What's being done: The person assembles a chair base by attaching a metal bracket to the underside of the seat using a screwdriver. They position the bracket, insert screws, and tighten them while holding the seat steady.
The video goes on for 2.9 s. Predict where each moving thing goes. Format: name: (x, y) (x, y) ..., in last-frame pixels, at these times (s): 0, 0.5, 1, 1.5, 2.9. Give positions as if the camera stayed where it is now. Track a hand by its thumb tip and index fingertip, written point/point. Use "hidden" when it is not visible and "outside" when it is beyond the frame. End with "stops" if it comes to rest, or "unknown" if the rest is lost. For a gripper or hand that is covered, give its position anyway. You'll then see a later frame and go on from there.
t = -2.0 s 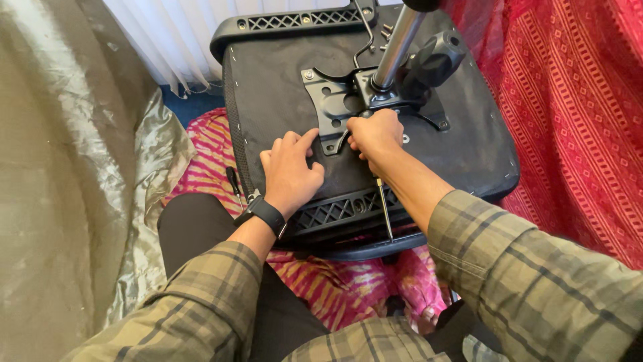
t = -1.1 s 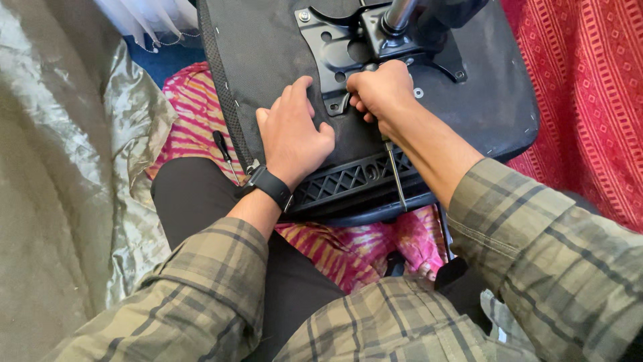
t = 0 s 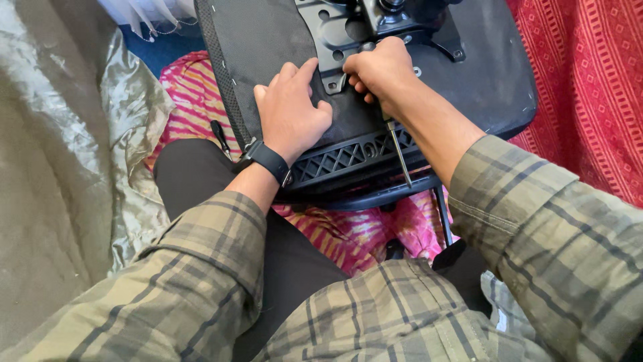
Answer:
black-handled screwdriver: (389, 122) (398, 123) (412, 126) (359, 59) hidden
left hand: (322, 105)/(315, 61) (322, 100)/(313, 54) (325, 96)/(317, 51) (325, 95)/(317, 58) (311, 61)/(301, 35)
right hand: (347, 67)/(354, 77) (340, 76)/(349, 80) (340, 80)/(349, 84) (343, 78)/(353, 87) outside/(385, 8)

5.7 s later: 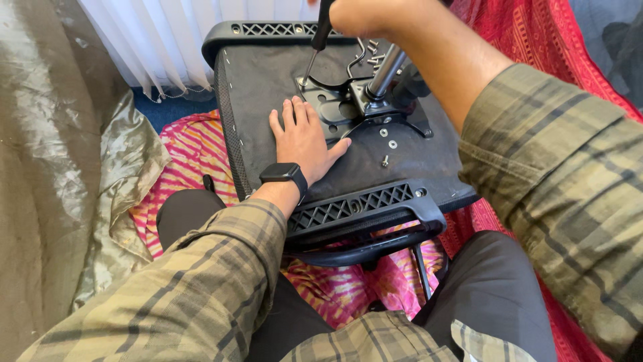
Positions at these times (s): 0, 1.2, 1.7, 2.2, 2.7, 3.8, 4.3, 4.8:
black-handled screwdriver: hidden (324, 41) (319, 36) (318, 40) (322, 37) (309, 32) stops
left hand: (347, 141)/(303, 102) (346, 146)/(303, 102) (346, 147)/(303, 102) (345, 152)/(302, 103) (340, 146)/(300, 102) (311, 117)/(290, 72) stops

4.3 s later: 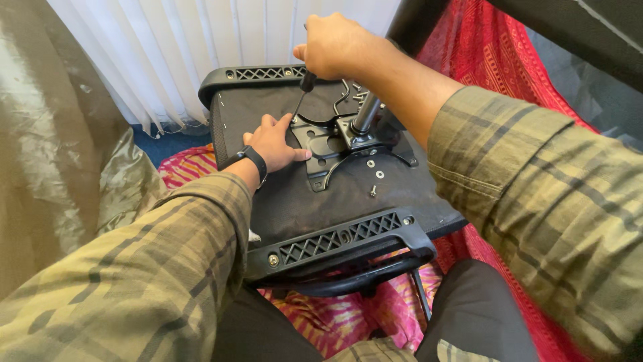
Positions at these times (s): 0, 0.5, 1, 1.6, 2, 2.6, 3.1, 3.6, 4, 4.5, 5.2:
black-handled screwdriver: (306, 83) (303, 83) (328, 134) (338, 178) stops
silver screw with washer: (293, 120) (294, 121) (289, 120) (280, 119) hidden hidden hidden hidden hidden (285, 121) hidden
left hand: (309, 156)/(288, 116) (309, 158)/(288, 118) (295, 132)/(283, 116) (287, 122)/(285, 118) (285, 118)/(283, 117) (291, 122)/(286, 118) (285, 123)/(281, 123) (289, 122)/(286, 118) (287, 121)/(282, 123) (287, 127)/(288, 117) (287, 120)/(283, 110)
right hand: (298, 56)/(319, 38) (302, 69)/(306, 49) (337, 149)/(351, 137) (336, 199)/(344, 190) (338, 199)/(346, 190) (338, 200)/(348, 191) stops

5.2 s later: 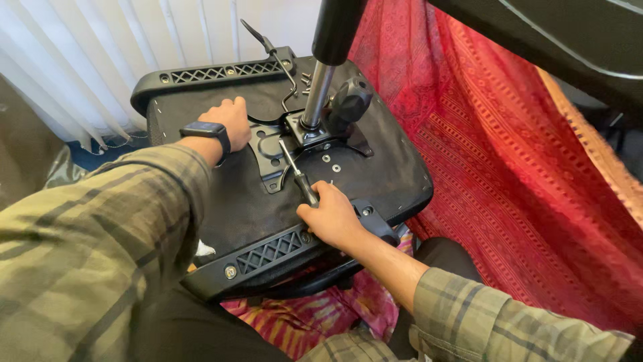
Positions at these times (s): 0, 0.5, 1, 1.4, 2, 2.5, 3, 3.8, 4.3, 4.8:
black-handled screwdriver: (301, 181) (302, 183) (304, 184) (293, 186) (294, 185) (296, 186) (290, 185) (298, 196) (316, 192) (315, 207)
left hand: (241, 124)/(236, 114) (246, 147)/(240, 129) (231, 145)/(232, 140) (233, 140)/(233, 134) (234, 142)/(235, 135) (225, 127)/(220, 120) (228, 120)/(216, 120) (223, 122)/(218, 115) (224, 116)/(214, 110) (178, 132)/(144, 141)
right hand: (302, 207)/(310, 198) (303, 210)/(308, 202) (306, 211)/(309, 206) (298, 213)/(302, 209) (297, 212)/(300, 206) (299, 211)/(302, 206) (298, 210)/(301, 204) (312, 211)/(315, 204) (313, 208)/(328, 201) (321, 227)/(330, 210)

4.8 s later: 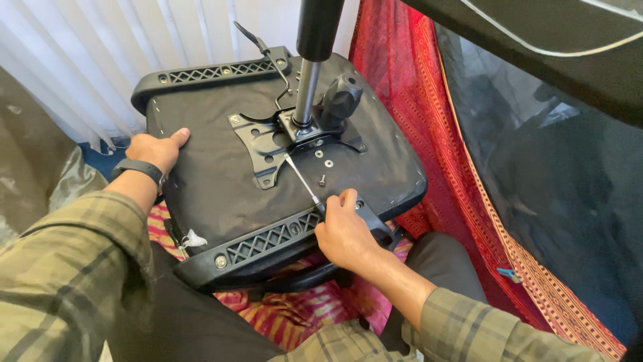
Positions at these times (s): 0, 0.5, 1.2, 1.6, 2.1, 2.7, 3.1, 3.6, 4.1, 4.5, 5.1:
black-handled screwdriver: (318, 204) (321, 206) (321, 198) (315, 183) (318, 165) (328, 157) (340, 160) (357, 167) (360, 184) (304, 214) (254, 211)
black office chair with metal bracket: (286, 150) (284, 154) (278, 165) (255, 168) (245, 161) (241, 163) (256, 178) (280, 199) (285, 195) (275, 212) (275, 212)
silver screw with washer: (235, 120) (235, 120) (235, 120) (235, 120) (235, 120) (235, 120) (235, 120) (235, 120) (235, 120) (230, 225) (234, 243)
left hand: (184, 132)/(151, 140) (179, 143)/(161, 153) (153, 166)/(145, 172) (136, 192)/(131, 195) (150, 207)/(159, 212) (175, 231)/(185, 234) (211, 261)/(206, 267) (279, 291)/(269, 300) (240, 247)/(233, 268) (227, 224)/(218, 213) (238, 230)/(230, 225)
right hand: (323, 224)/(332, 208) (322, 225)/(334, 213) (321, 218)/(332, 204) (317, 205)/(324, 190) (320, 187)/(324, 172) (333, 178)/(333, 166) (350, 175)/(345, 162) (368, 183)/(366, 165) (373, 200)/(377, 182) (318, 218)/(325, 197) (264, 197)/(261, 181)

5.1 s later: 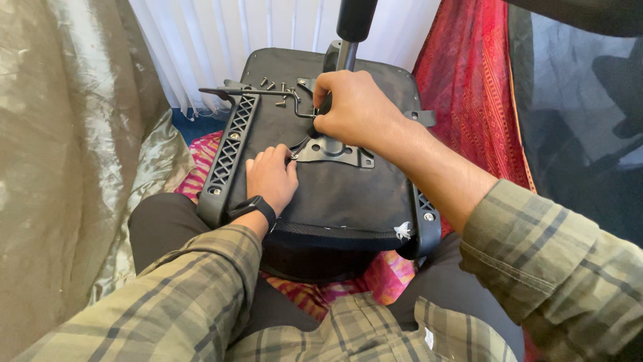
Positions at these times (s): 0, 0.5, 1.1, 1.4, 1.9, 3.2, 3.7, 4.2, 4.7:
black-handled screwdriver: (314, 130) (309, 127) (301, 123) (301, 118) (306, 121) (308, 116) (309, 117) (309, 117) (304, 117)
right hand: (325, 118)/(325, 107) (299, 97)/(330, 82) (294, 108)/(300, 86) (311, 112)/(299, 97) (295, 102)/(320, 75) (296, 84)/(325, 77) (302, 81)/(330, 79) (302, 79)/(329, 76) (295, 95)/(307, 79)

